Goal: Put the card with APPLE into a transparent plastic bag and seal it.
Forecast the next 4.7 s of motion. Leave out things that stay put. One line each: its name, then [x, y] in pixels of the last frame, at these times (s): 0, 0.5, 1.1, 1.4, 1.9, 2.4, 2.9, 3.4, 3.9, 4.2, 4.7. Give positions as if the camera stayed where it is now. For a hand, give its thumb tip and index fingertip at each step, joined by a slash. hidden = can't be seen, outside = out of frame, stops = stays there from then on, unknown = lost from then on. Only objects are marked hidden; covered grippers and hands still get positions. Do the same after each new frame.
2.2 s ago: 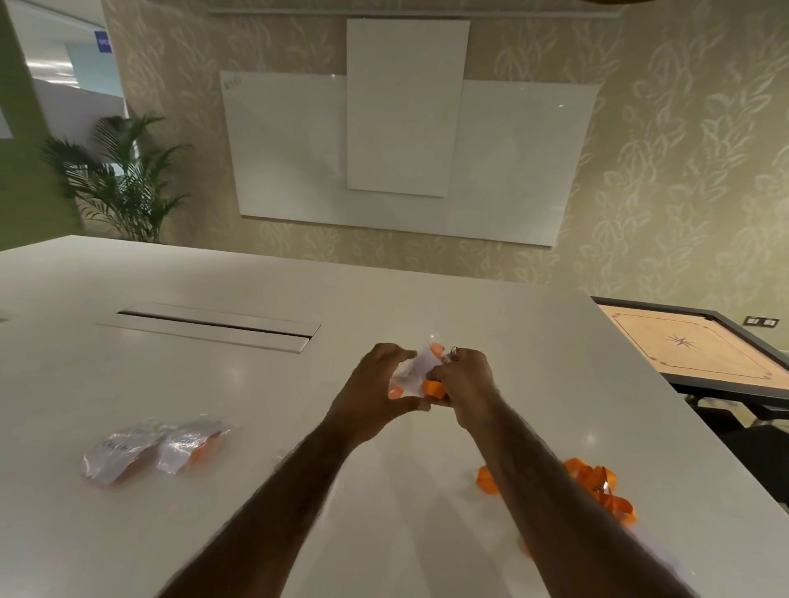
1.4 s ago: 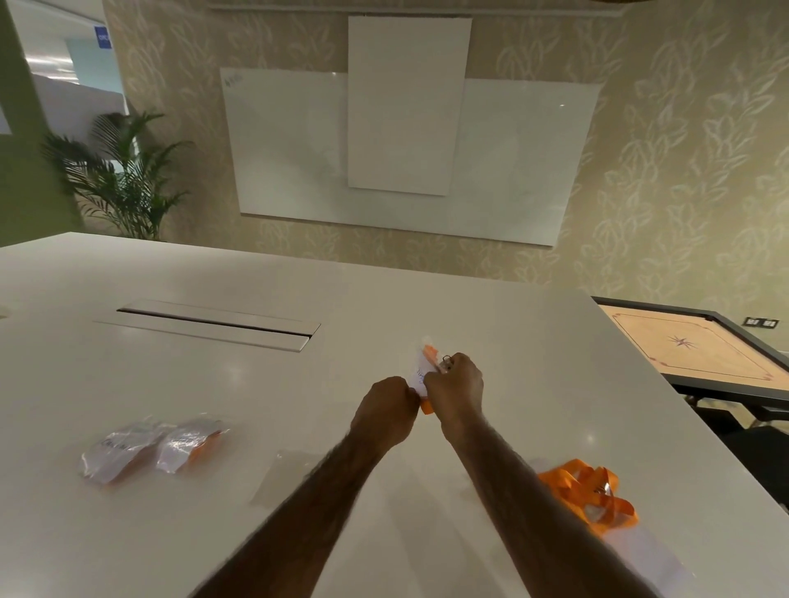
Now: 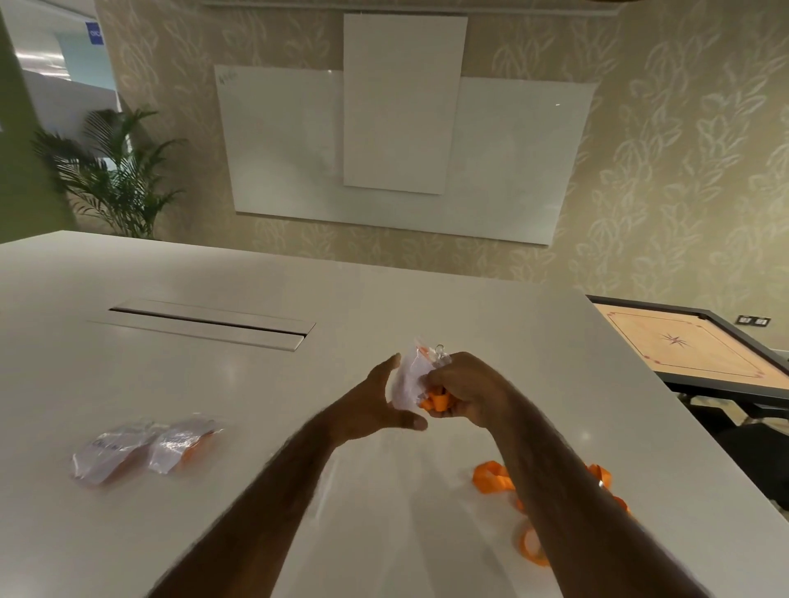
APPLE card with orange lanyard: [417, 381] [412, 383] [408, 392] [413, 388] [406, 390] [403, 383] [402, 387] [390, 379] [394, 365] [406, 370] [409, 380]
transparent plastic zip bag: [408, 381] [404, 386] [400, 394] [404, 391] [396, 389] [393, 377] [390, 380] [381, 369] [384, 369] [401, 373] [404, 379]
left hand: [426, 425]/[418, 364] [421, 422]/[396, 378] [409, 418]/[405, 380] [415, 415]/[413, 376] [427, 408]/[412, 369] [413, 401]/[407, 360] [422, 404]/[414, 370] [408, 378]/[388, 355] [409, 387]/[390, 348] [426, 390]/[410, 353] [432, 402]/[410, 358]
right hand: [417, 387]/[423, 378] [415, 354]/[425, 374] [421, 378]/[410, 378] [418, 376]/[423, 378] [394, 375]/[401, 345] [397, 362]/[404, 375] [406, 376]/[396, 374] [378, 374]/[396, 335] [434, 354]/[434, 350] [422, 358]/[418, 364] [420, 371]/[421, 380]

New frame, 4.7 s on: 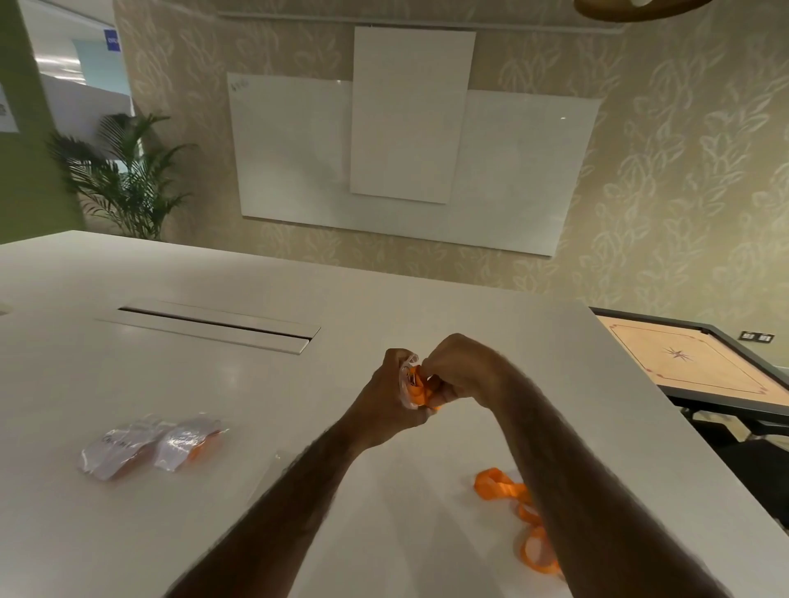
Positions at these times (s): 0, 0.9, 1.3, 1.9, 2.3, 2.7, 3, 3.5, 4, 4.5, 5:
APPLE card with orange lanyard: [414, 385] [421, 392] [420, 387] [409, 384] [415, 391] [407, 401] [411, 403] [431, 408] [437, 419] [428, 415] [430, 441]
transparent plastic zip bag: [409, 383] [416, 390] [417, 384] [407, 381] [412, 387] [406, 396] [409, 396] [429, 404] [437, 414] [428, 412] [430, 436]
left hand: [437, 407]/[416, 364] [452, 414]/[422, 362] [457, 414]/[425, 343] [447, 398]/[408, 326] [448, 412]/[419, 335] [445, 409]/[417, 347] [423, 365]/[414, 340] [410, 364]/[416, 365] [430, 382]/[422, 371] [414, 372]/[416, 374] [419, 396]/[414, 409]
right hand: [425, 376]/[426, 385] [428, 386]/[426, 393] [429, 384]/[436, 390] [430, 378]/[412, 378] [429, 391]/[418, 388] [421, 388]/[424, 390] [432, 363]/[440, 371] [432, 367]/[428, 359] [443, 363]/[437, 369] [433, 380]/[438, 371] [440, 405]/[436, 406]

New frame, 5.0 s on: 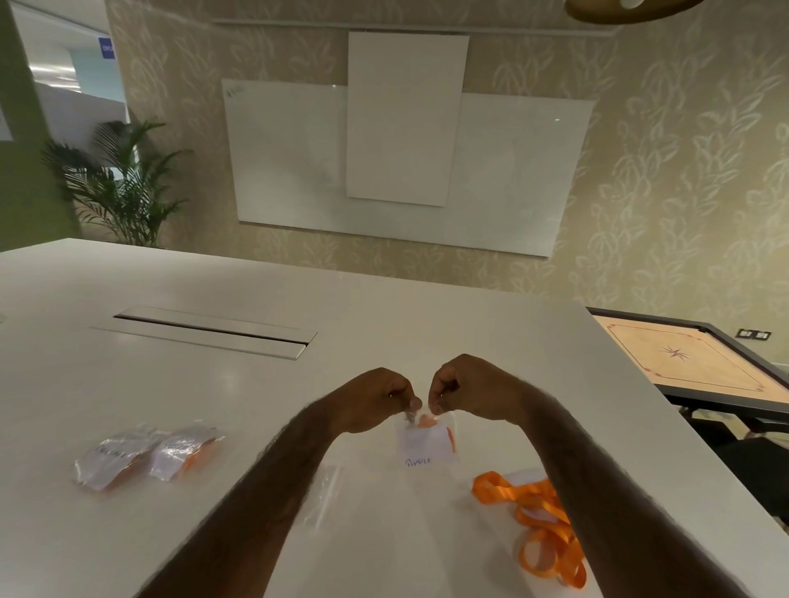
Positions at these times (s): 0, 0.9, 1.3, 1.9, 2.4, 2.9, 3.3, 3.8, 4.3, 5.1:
APPLE card with orange lanyard: [427, 445] [426, 430] [443, 424] [402, 453] [418, 436] [411, 427] [418, 417] [427, 427] [422, 431] [433, 437]
transparent plastic zip bag: [427, 440] [425, 426] [443, 422] [403, 448] [418, 433] [412, 422] [418, 414] [427, 421] [422, 424] [433, 432]
left hand: [415, 400]/[410, 414] [412, 404]/[412, 404] [413, 395]/[416, 394] [407, 405]/[407, 415] [400, 390]/[410, 389] [407, 383]/[411, 390] [420, 381]/[416, 385] [412, 389]/[411, 394] [396, 390]/[396, 396] [409, 382]/[410, 391]
right hand: [436, 409]/[432, 410] [437, 399]/[446, 396] [435, 392]/[437, 382] [439, 414]/[438, 419] [436, 394]/[435, 381] [448, 391]/[440, 395] [435, 385]/[439, 388] [438, 389]/[443, 394] [444, 393]/[448, 399] [438, 398]/[432, 406]

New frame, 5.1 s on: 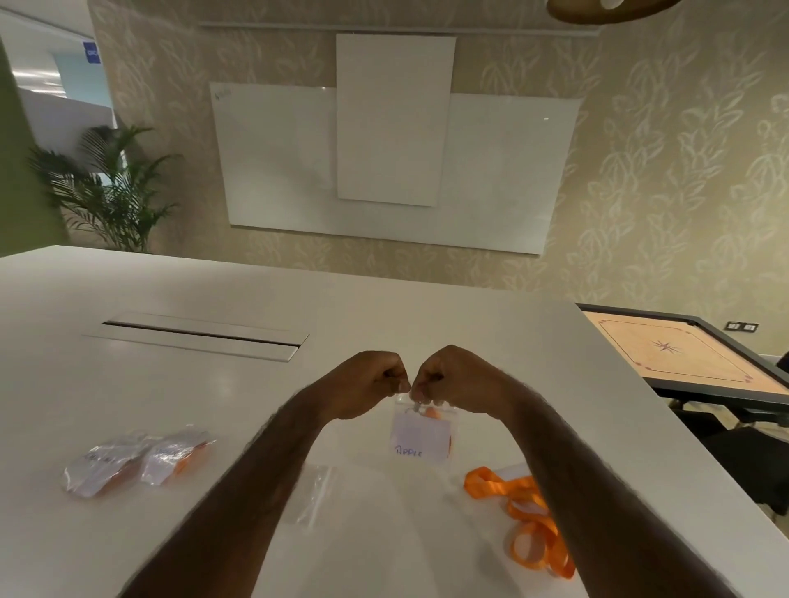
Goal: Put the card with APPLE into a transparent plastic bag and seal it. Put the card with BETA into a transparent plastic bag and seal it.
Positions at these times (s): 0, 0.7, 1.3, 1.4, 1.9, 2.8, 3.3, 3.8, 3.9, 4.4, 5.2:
APPLE card with orange lanyard: [422, 434] [407, 401] [370, 399] [342, 406] [141, 427] [143, 454] stops
transparent plastic zip bag: [422, 429] [407, 394] [371, 393] [342, 399] [142, 422] [144, 451] stops
BETA card with orange lanyard: [508, 481] [508, 481] [508, 481] [508, 481] [508, 481] [508, 481] [508, 481] [508, 481] [508, 481] [508, 481] [622, 508]
left hand: [398, 380]/[399, 389] [378, 360]/[380, 368] [351, 383]/[352, 382] [316, 393]/[318, 391] [106, 417]/[118, 422] [144, 420]/[132, 409] [302, 410]/[286, 381] [517, 465]/[494, 431] [528, 472]/[511, 447] [517, 478]/[499, 468] [499, 484]/[491, 473]
right hand: [427, 395]/[420, 403] [437, 362]/[442, 376] [409, 365]/[406, 377] [374, 373]/[373, 386] [185, 411]/[190, 418] [194, 414]/[219, 401] [348, 421]/[372, 395] [575, 477]/[569, 443] [608, 490]/[592, 454] [571, 486]/[552, 453] [536, 476]/[531, 475]

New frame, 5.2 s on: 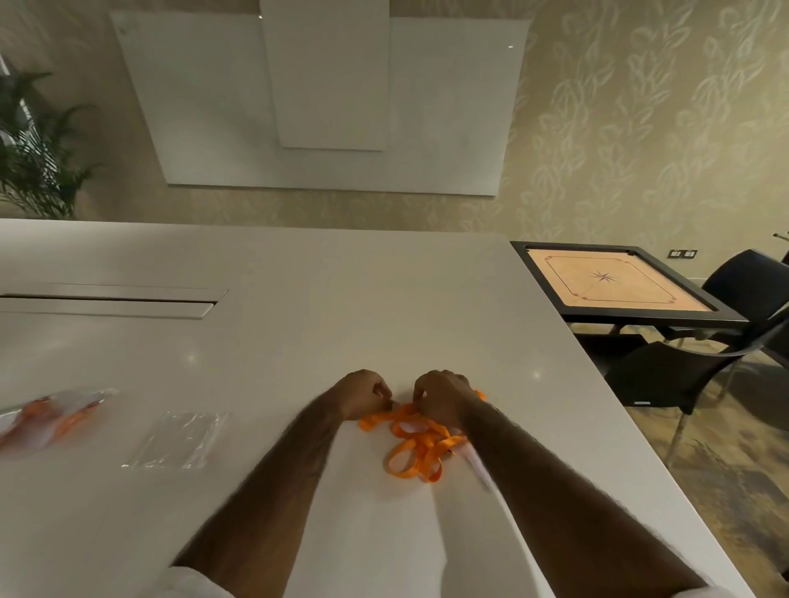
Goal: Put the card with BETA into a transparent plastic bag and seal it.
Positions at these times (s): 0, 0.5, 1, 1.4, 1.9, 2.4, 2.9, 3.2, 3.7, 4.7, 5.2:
BETA card with orange lanyard: [401, 412] [413, 375] [425, 376] [435, 359] [406, 368] [383, 370] [403, 352] [389, 343] [410, 352] [392, 365] [387, 380]
left hand: [387, 411]/[384, 402] [399, 339]/[399, 342] [468, 335]/[471, 331] [450, 351]/[447, 346] [410, 369]/[416, 358] [387, 340]/[391, 348] [403, 252]/[401, 275] [386, 233]/[395, 248] [349, 242]/[357, 252] [363, 243]/[363, 248] [341, 244]/[341, 244]
right hand: [419, 400]/[418, 400] [406, 379]/[410, 373] [448, 276]/[429, 270] [501, 233]/[485, 215] [577, 222]/[580, 198] [553, 180]/[562, 177] [425, 219]/[415, 253] [380, 266]/[384, 287] [386, 317]/[394, 321] [376, 293]/[383, 294] [398, 345]/[395, 343]

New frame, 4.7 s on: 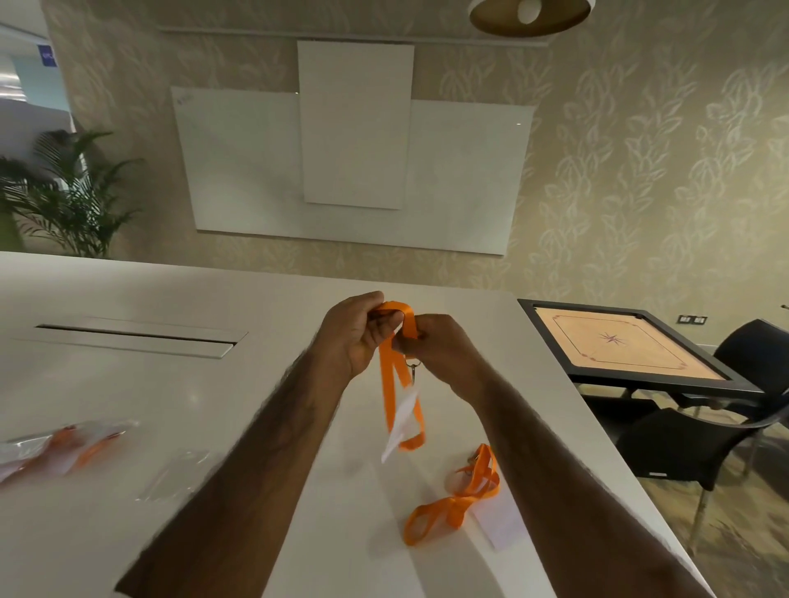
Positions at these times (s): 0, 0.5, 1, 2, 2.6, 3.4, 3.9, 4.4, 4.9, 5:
BETA card with orange lanyard: [402, 413] [397, 427] [413, 369] [439, 365] [402, 316] [420, 343] [417, 329] [434, 333] [423, 367] [417, 361]
left hand: [383, 297]/[383, 302] [363, 297]/[363, 298] [373, 338]/[366, 357] [416, 333]/[403, 322] [418, 331]/[420, 326] [403, 326]/[406, 326] [401, 328]/[415, 324] [403, 357]/[411, 361] [416, 344]/[419, 336] [415, 338]/[418, 325]
right hand: [393, 343]/[398, 344] [411, 392]/[408, 390] [423, 332]/[418, 331] [428, 328]/[419, 324] [426, 299]/[416, 291] [430, 326]/[422, 313] [432, 315]/[424, 305] [440, 327]/[435, 318] [429, 346]/[424, 346] [426, 342]/[418, 339]

